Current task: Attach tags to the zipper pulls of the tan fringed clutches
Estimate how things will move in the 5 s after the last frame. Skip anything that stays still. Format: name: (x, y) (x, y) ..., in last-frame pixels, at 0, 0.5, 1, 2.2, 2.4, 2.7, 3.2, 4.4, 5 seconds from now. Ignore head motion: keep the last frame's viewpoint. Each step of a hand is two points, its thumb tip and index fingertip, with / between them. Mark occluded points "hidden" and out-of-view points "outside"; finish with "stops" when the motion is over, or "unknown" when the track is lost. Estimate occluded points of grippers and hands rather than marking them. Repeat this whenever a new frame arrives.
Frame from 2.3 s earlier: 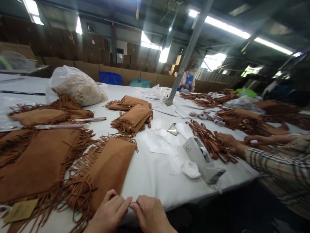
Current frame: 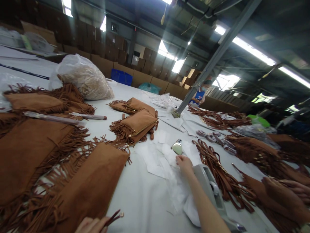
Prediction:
white tissue paper sleeve: (177, 167) (133, 203) (111, 230) (130, 211) (133, 204) (133, 199) (132, 197) (132, 203) (122, 209)
right hand: (177, 156)/(176, 159) (136, 186)/(136, 187) (111, 232)/outside (117, 216)/(119, 226) (125, 206)/(126, 207) (126, 201)/(127, 202) (126, 201)/(124, 199) (125, 203)/(126, 202) (113, 212)/(112, 206)

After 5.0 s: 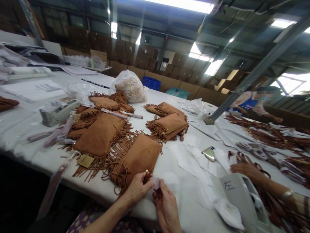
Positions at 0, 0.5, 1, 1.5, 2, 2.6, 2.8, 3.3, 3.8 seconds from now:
tan fringed clutch: (140, 157) (141, 157) (140, 158) (141, 158) (141, 158) (141, 157) (139, 159) (140, 168) (141, 172)
white tissue paper sleeve: (165, 181) (165, 185) (162, 185) (168, 184) (167, 182) (164, 192) (161, 196) (126, 231) outside
left hand: (153, 181)/(155, 181) (155, 183)/(154, 186) (155, 183)/(155, 181) (155, 185)/(158, 185) (156, 185)/(158, 188) (149, 194)/(154, 184) (138, 204)/(144, 182) (112, 201)/(121, 201) (106, 219)/(107, 223)
right hand: (160, 179)/(157, 178) (158, 181)/(157, 181) (167, 180)/(163, 183) (171, 178)/(167, 181) (170, 179)/(164, 180) (152, 187)/(152, 187) (147, 193)/(147, 191) (128, 218)/(123, 209) (116, 220)/(110, 208)

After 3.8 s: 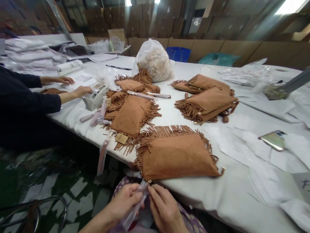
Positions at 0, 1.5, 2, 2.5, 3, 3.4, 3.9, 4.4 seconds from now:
white tissue paper sleeve: (136, 204) (142, 202) (142, 199) (136, 196) (136, 186) (138, 179) (137, 178) (140, 180)
left hand: (147, 192)/(147, 194) (148, 176)/(144, 181) (145, 181)/(149, 188) (143, 177)/(141, 181) (141, 180)/(145, 188) (138, 178)/(139, 190) (138, 179)/(140, 181) (137, 188)/(147, 183)
right hand: (155, 194)/(148, 183) (148, 183)/(145, 186) (147, 173)/(145, 181) (141, 176)/(143, 185) (139, 172)/(145, 184) (138, 177)/(140, 185) (139, 174)/(142, 186) (139, 172)/(141, 181)

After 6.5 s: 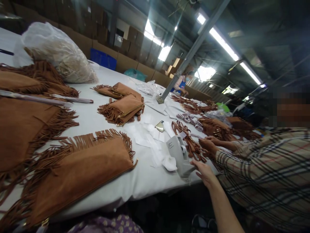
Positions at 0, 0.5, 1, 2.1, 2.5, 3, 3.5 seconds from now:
white tissue paper sleeve: hidden hidden (39, 232) outside outside outside outside
right hand: (192, 159)/(190, 162) (196, 169)/(196, 172) (151, 190)/(151, 190) outside outside (55, 223)/(60, 214) outside/(44, 216)

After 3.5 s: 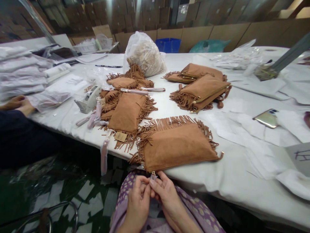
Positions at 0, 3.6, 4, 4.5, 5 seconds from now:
tan fringed clutch: (178, 146) (124, 89) stops
white tissue paper sleeve: (153, 179) (120, 110) stops
tan fringed clutch: (202, 89) (177, 111) (180, 141) (182, 144) (186, 137)
left hand: (153, 182)/(150, 182) (183, 111)/(177, 120) (203, 173)/(196, 183) (153, 149)/(167, 145) (182, 185)/(175, 188)

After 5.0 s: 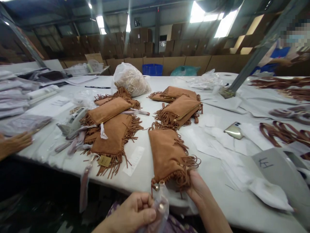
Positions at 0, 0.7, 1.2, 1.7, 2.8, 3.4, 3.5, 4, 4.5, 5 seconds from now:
tan fringed clutch: (168, 154) (165, 160) stops
left hand: (158, 210)/(153, 214) (134, 213)/(131, 217) (142, 196)/(142, 201) (137, 194)/(140, 200) (146, 186)/(143, 195) (141, 191)/(142, 200) (142, 190)/(142, 193) (143, 180)/(147, 182) (140, 194)/(140, 197) (136, 201)/(142, 194)
right hand: (180, 163)/(177, 162) (143, 201)/(140, 208) (148, 194)/(146, 205) (142, 189)/(140, 195) (142, 198)/(141, 210) (142, 185)/(141, 203) (142, 184)/(141, 202) (145, 181)/(145, 202) (138, 192)/(140, 200) (141, 188)/(143, 201)

